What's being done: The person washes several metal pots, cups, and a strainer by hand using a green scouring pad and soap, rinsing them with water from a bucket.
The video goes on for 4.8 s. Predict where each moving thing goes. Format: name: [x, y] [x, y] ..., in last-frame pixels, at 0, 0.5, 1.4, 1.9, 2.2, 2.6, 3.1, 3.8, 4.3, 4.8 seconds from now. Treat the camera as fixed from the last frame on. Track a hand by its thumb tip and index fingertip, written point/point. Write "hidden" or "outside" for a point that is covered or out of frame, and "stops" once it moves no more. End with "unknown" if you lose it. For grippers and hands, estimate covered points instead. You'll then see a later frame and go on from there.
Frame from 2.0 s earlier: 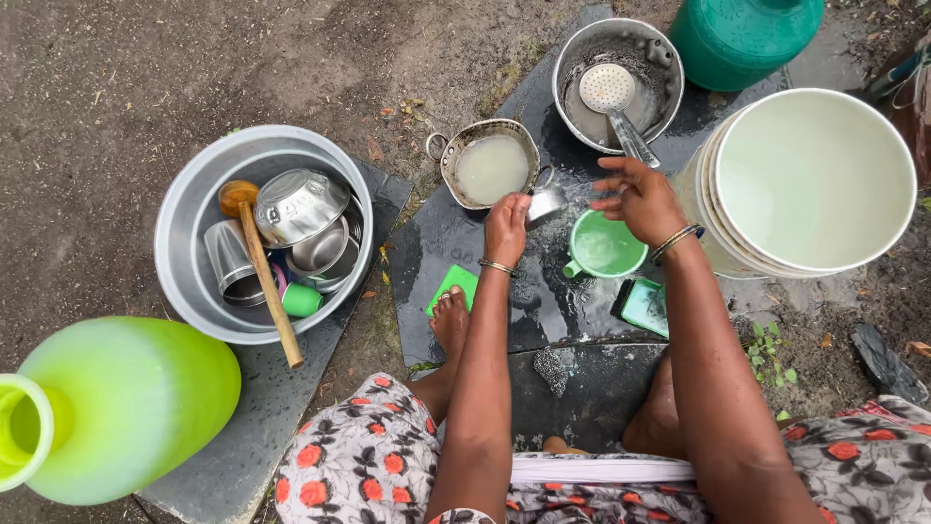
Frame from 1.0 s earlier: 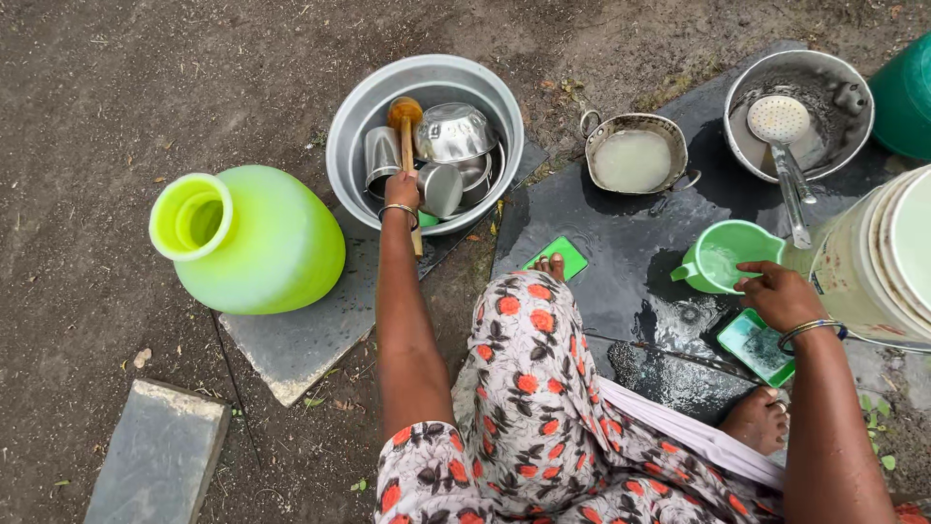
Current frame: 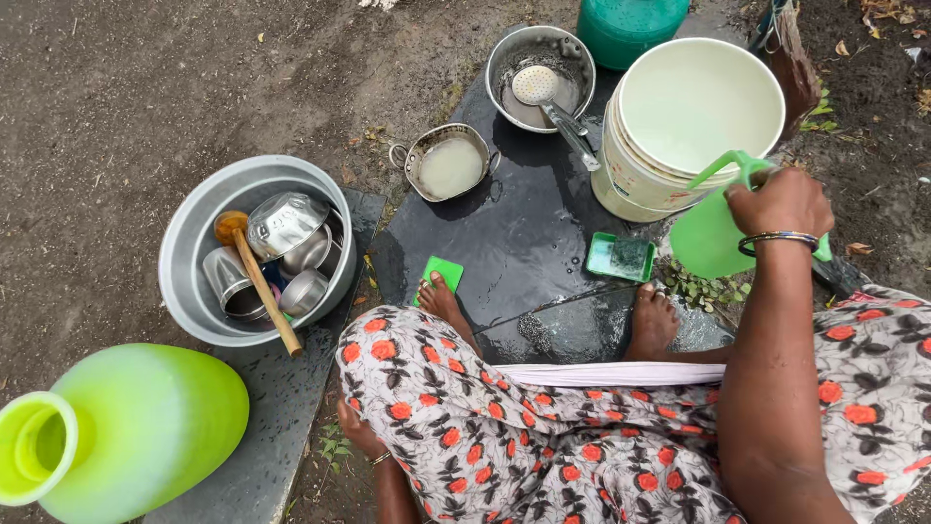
green plastic mug: [727, 230] [772, 233] [723, 221] stops
small metal pan with two ring handles: [447, 163] [447, 163] [447, 163] [449, 204] [474, 206] [481, 212] [471, 242] [468, 257] [465, 255] [475, 257]
green dish soap tub: [620, 258] [620, 258] [620, 258] [620, 258] [620, 258] [620, 258] [614, 269] [563, 241] [474, 181] [555, 230]
left hand: [348, 396]/[353, 381] [375, 361]/[377, 347] [454, 233]/[448, 204] [458, 261]/[459, 257] [458, 248]/[461, 245] [466, 238]/[467, 234] [441, 277]/[429, 255] [455, 303]/[436, 299] [456, 303]/[441, 297] [455, 300]/[456, 311]
right hand: [731, 193]/[751, 181] [767, 222]/[775, 222] [625, 205]/[620, 193] [565, 231]/[560, 224] [566, 231]/[564, 226] [597, 242]/[593, 236] [617, 305]/[639, 258] [585, 274]/[574, 227] [500, 206]/[464, 196] [559, 264]/[582, 217]

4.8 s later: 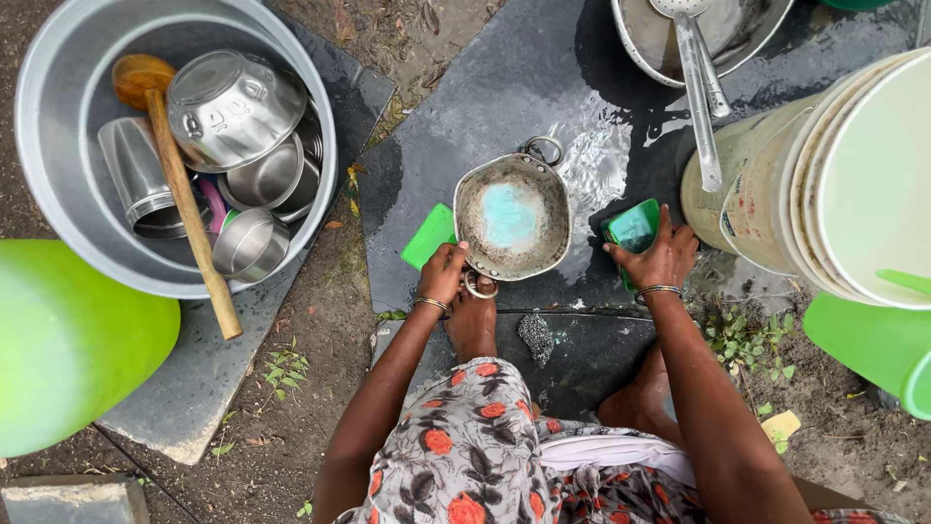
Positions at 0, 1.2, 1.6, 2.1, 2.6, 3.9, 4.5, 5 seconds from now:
small metal pan with two ring handles: [512, 217] [542, 230] [535, 218] [525, 222] [530, 212] [505, 214] [522, 212] [519, 206]
green scouring pad: hidden [511, 213] [520, 230] [504, 225] [530, 207] [498, 257] [499, 261] [554, 219]
left hand: [464, 246]/[460, 251] [487, 225]/[483, 194] [489, 217]/[487, 189] [482, 215]/[478, 186] [491, 200]/[495, 171] [461, 205]/[462, 178] [499, 164]/[512, 151] [500, 162]/[515, 136]
right hand: [608, 252]/[666, 205] [508, 223]/[510, 218] [523, 230]/[521, 222] [540, 217]/[530, 205] [539, 225]/[530, 216] [487, 290]/[491, 250] [473, 282]/[490, 235] [528, 258]/[518, 225]

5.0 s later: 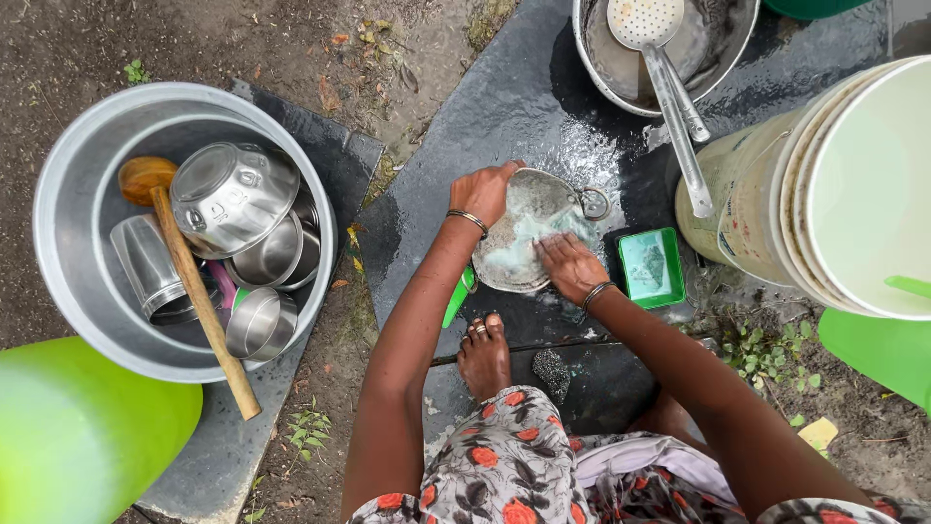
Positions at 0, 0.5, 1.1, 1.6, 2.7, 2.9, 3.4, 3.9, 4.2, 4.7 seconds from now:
small metal pan with two ring handles: [527, 230] [524, 254] [522, 249] [552, 237] [526, 245] [528, 252] [528, 241] [521, 234] [526, 231] [538, 194]
green scouring pad: [564, 233] [551, 261] [559, 245] [532, 215] [551, 236] [547, 271] [600, 237] [635, 251] [635, 256] [640, 247]
left hand: [503, 185]/[515, 158] [474, 230]/[476, 214] [480, 213]/[486, 206] [498, 224]/[492, 208] [555, 300]/[544, 272] [533, 316]/[530, 304] [523, 302]/[529, 289] [528, 300]/[538, 282] [529, 296]/[536, 287] [511, 225]/[515, 227]
right hand: [542, 275]/[529, 243] [506, 308]/[511, 265] [564, 280]/[551, 265] [521, 229]/[528, 221] [542, 268]/[537, 244] [539, 305]/[533, 274] [581, 245]/[596, 242] [642, 247]/[645, 231] [644, 253]/[638, 236] [653, 236]/[654, 240]

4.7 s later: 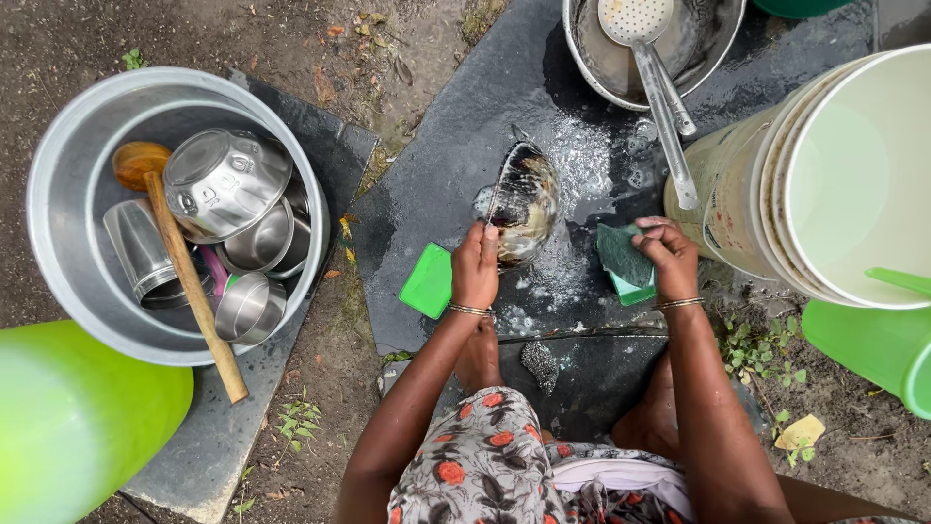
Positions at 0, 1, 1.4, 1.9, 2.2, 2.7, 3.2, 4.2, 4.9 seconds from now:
small metal pan with two ring handles: [522, 204] [519, 254] [540, 259] [547, 242] [543, 241] [550, 266] [520, 286] [511, 270] [512, 251]
green scouring pad: [623, 253] [547, 207] [557, 218] [583, 233] [598, 241] [621, 254] [551, 286] [576, 259] [576, 242]
left hand: [496, 233]/[501, 236] [455, 247]/[474, 262] [491, 251]/[498, 273] [475, 269]/[497, 279] [475, 259]/[484, 275] [485, 258]/[479, 276] [463, 251]/[483, 274] [419, 250]/[438, 271] [429, 249]/[454, 245]
right hand: [634, 243]/[636, 247] [539, 205]/[525, 187] [539, 203]/[539, 165] [495, 246]/[485, 200] [499, 257]/[483, 218] [614, 191]/[589, 207] [528, 219]/[523, 215] [564, 208]/[553, 224] [568, 192]/[560, 205]

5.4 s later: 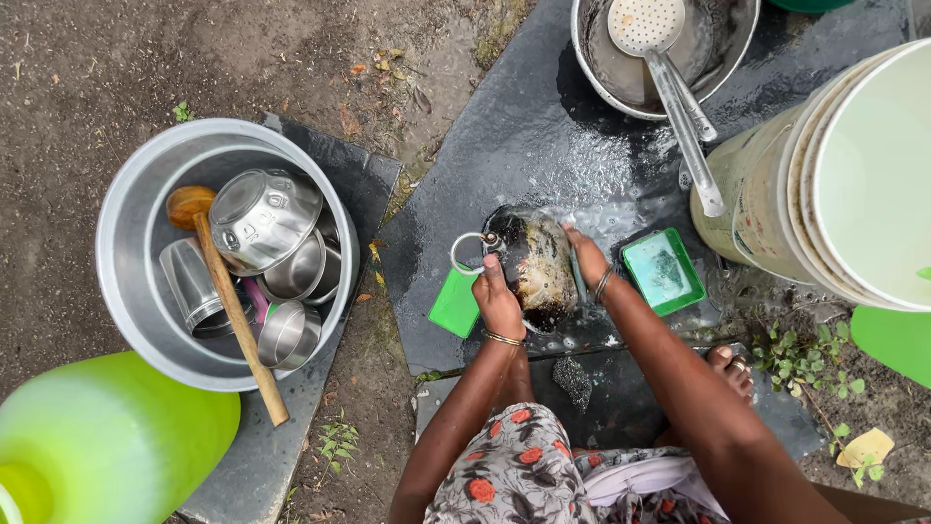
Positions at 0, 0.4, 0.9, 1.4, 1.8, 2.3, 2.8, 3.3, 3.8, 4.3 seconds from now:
small metal pan with two ring handles: [529, 268] [556, 293] [571, 303] [556, 304] [553, 300] [555, 285] [527, 265] [529, 271] [558, 275] [552, 272]
green scouring pad: [576, 268] [578, 256] [606, 247] [545, 281] [548, 280] [578, 247] [644, 290] [611, 262] [548, 255] [528, 309]
left hand: [482, 258]/[503, 272] [523, 277]/[526, 298] [583, 328]/[574, 304] [579, 330]/[557, 300] [582, 319]/[553, 295] [577, 324]/[562, 305] [551, 317]/[551, 315] [487, 291]/[476, 264] [501, 276]/[496, 247] [506, 262]/[510, 238]
right hand: [559, 230]/[540, 223] [539, 215]/[527, 209] [598, 179]/[603, 213] [499, 232]/[518, 245] [493, 233]/[515, 254] [542, 204]/[544, 226] [658, 256]/[656, 260] [600, 267]/[598, 253] [549, 264]/[553, 263] [530, 306]/[525, 300]

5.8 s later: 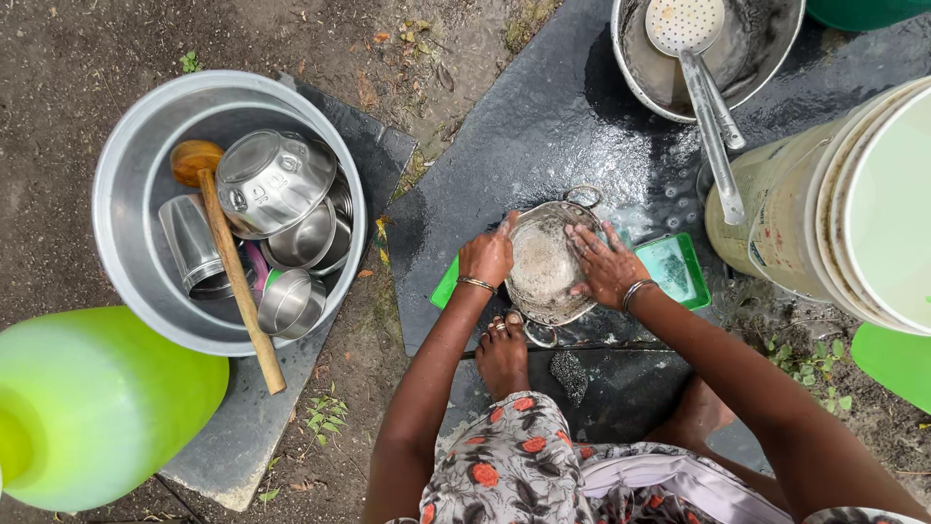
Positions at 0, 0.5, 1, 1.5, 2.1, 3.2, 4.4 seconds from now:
small metal pan with two ring handles: [554, 262] [519, 213] [459, 196] [461, 192] stops
green scouring pad: [614, 240] hidden hidden hidden [636, 291] [668, 267] [609, 241]
perforated steel skimmer: [697, 84] [697, 84] [694, 75] [670, 108] [569, 205] [545, 300] [549, 297]
left hand: [508, 241]/[516, 212] [467, 206]/[463, 181] [439, 227]/[407, 199] [506, 251]/[501, 228] [554, 230]/[549, 224] [524, 313]/[523, 324] [532, 314]/[520, 313]
right hand: [563, 286]/[565, 242] [615, 230]/[595, 215] [673, 192]/[723, 130] [644, 191]/[643, 173] [639, 272]/[644, 240] [677, 271]/[674, 248] [580, 247]/[595, 246]

